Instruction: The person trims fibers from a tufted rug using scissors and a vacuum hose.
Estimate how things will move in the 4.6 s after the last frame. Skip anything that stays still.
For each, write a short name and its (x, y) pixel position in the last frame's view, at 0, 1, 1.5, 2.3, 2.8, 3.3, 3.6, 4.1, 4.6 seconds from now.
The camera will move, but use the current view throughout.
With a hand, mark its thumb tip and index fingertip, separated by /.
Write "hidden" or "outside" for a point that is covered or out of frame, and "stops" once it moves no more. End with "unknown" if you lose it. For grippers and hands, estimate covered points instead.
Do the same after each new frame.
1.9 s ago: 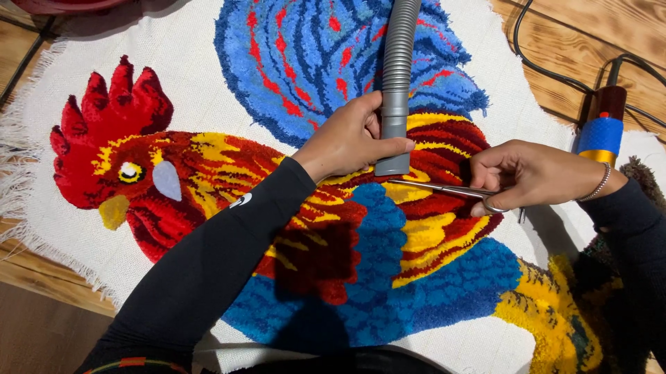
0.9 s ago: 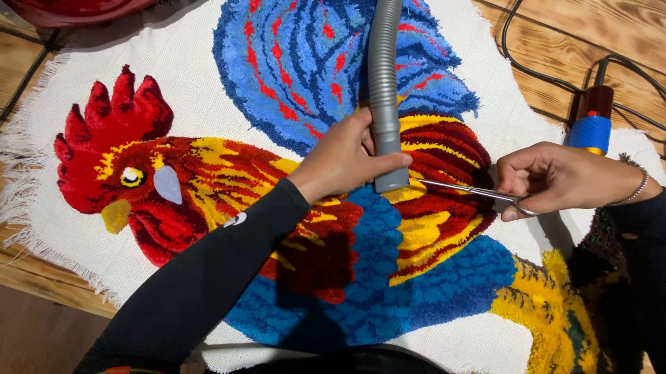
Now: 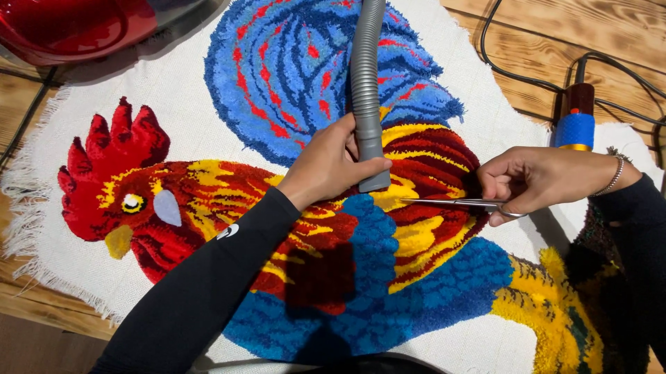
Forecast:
long metal scissors: (460, 203) (438, 198) stops
right hand: (492, 220)/(505, 211) (465, 219)/(472, 208) (458, 220)/(468, 210) (464, 217)/(474, 206) (461, 215)/(465, 204) (465, 206)/(474, 204) (463, 216)/(467, 206) (460, 209)/(473, 203) (464, 213)/(462, 207)

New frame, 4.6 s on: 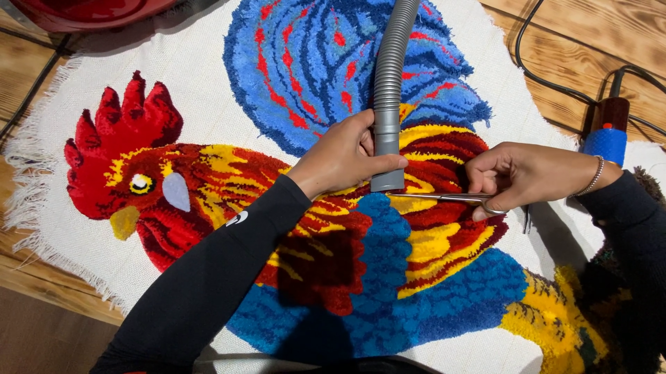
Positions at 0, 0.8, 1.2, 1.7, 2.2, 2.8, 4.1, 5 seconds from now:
gray ribbed vacuum hose: (387, 96) (386, 95) (387, 95) (383, 94) (377, 87) (380, 88) (389, 84) (380, 74)
long metal scissors: (448, 196) (446, 195) (447, 196) (443, 192) (446, 194) (445, 193) (468, 203) (457, 189)
left hand: (404, 165)/(384, 138) (404, 163)/(384, 138) (404, 164)/(385, 137) (401, 160)/(382, 137) (400, 149)/(384, 126) (402, 151)/(388, 124) (413, 156)/(392, 129) (404, 143)/(382, 120)
right hand: (480, 215)/(478, 209) (480, 208)/(482, 206) (473, 214)/(489, 202) (476, 206)/(489, 201) (476, 214)/(488, 206) (475, 210)/(497, 197) (506, 231)/(500, 206) (494, 214)/(489, 196)

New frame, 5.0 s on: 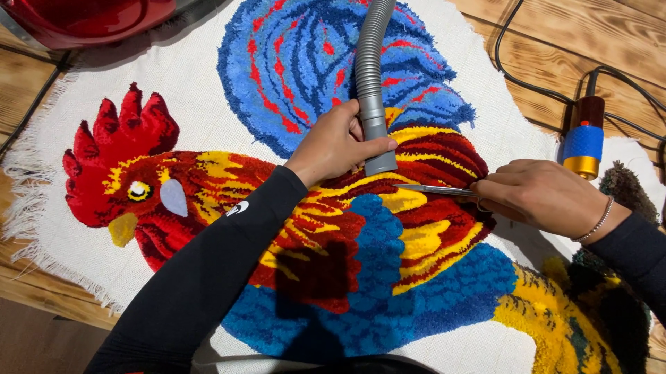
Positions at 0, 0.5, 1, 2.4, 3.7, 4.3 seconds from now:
long metal scissors: (445, 190) (455, 180) (444, 179) (438, 185) stops
left hand: (393, 146)/(372, 127) (400, 157)/(381, 138) (396, 154)/(379, 134) stops
right hand: (481, 212)/(476, 195) (494, 200)/(478, 176) (498, 189)/(471, 169) (490, 196)/(471, 181) (484, 203)/(475, 184) (490, 203)/(469, 186)

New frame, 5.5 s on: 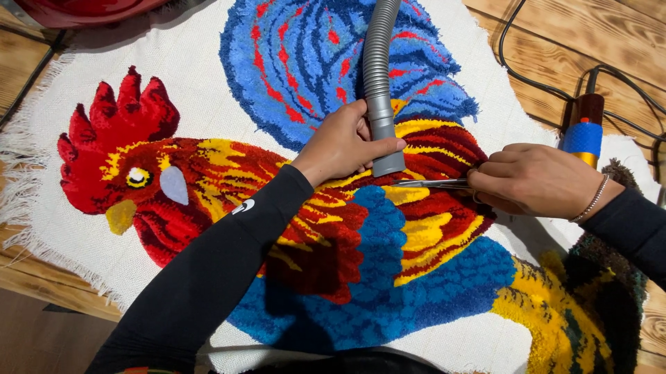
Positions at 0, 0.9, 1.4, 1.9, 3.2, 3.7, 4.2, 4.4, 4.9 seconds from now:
gray ribbed vacuum hose: (377, 82) (376, 81) (375, 82) (390, 94) (372, 81) stops
long metal scissors: (442, 184) (437, 182) (436, 182) (480, 183) (453, 187) (456, 189) stops
left hand: (403, 146)/(383, 125) (400, 146)/(381, 125) (398, 147)/(380, 125) (415, 165)/(394, 137) (406, 145)/(386, 127) stops
right hand: (488, 201)/(473, 181) (489, 201)/(470, 184) (489, 200)/(468, 181) (510, 220)/(516, 190) (508, 204)/(491, 190) (500, 211)/(488, 191) (488, 217)/(490, 194) (498, 212)/(490, 192) (485, 221)/(488, 199)

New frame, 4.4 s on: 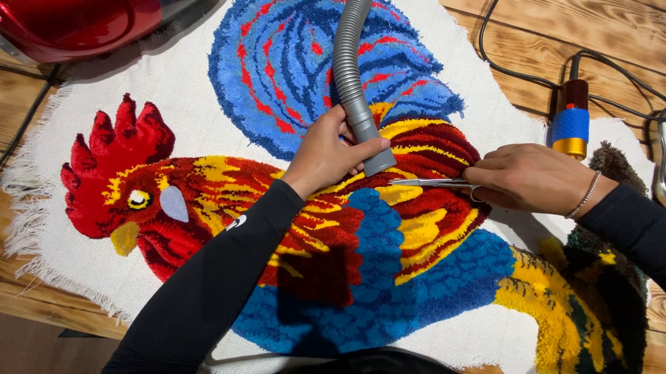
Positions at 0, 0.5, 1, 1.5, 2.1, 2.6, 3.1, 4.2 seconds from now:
gray ribbed vacuum hose: (348, 83) (348, 84) (347, 83) (356, 93) (360, 84) (358, 73) (434, 81) (403, 78)
long metal scissors: (437, 183) (441, 185) (439, 185) (465, 170) (512, 172) (536, 196) (523, 198) (529, 214)
left hand: (386, 144)/(366, 127) (386, 142)/(367, 126) (385, 142)/(365, 126) (397, 156)/(373, 139) (403, 153)/(382, 129) (398, 144)/(376, 120) (467, 179)/(450, 156) (413, 184)/(404, 163)
right hand: (483, 199)/(473, 181) (471, 209)/(472, 187) (474, 209)/(469, 187) (479, 206)/(491, 187) (514, 216)/(525, 206) (532, 244)/(545, 228) (521, 243)/(534, 228) (528, 263)/(538, 243)

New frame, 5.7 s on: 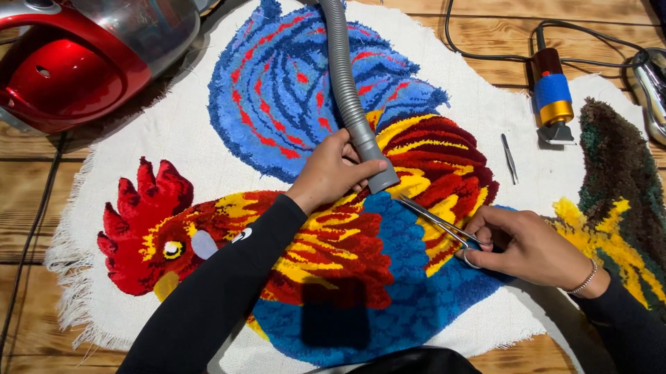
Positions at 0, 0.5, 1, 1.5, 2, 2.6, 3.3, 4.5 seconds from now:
long metal scissors: (442, 223) (428, 225) (425, 223) (427, 223) (429, 226) (428, 223) (427, 221) (427, 216)
left hand: (385, 166)/(373, 150) (384, 158)/(370, 143) (384, 155)/(370, 142) (382, 154)/(368, 138) stops
right hand: (464, 257)/(473, 238) (442, 260)/(455, 246) (438, 256)/(448, 246) (436, 258)/(462, 249) (439, 259)/(463, 255) (438, 258)/(467, 251) (431, 253)/(456, 242) (439, 249)/(463, 231)

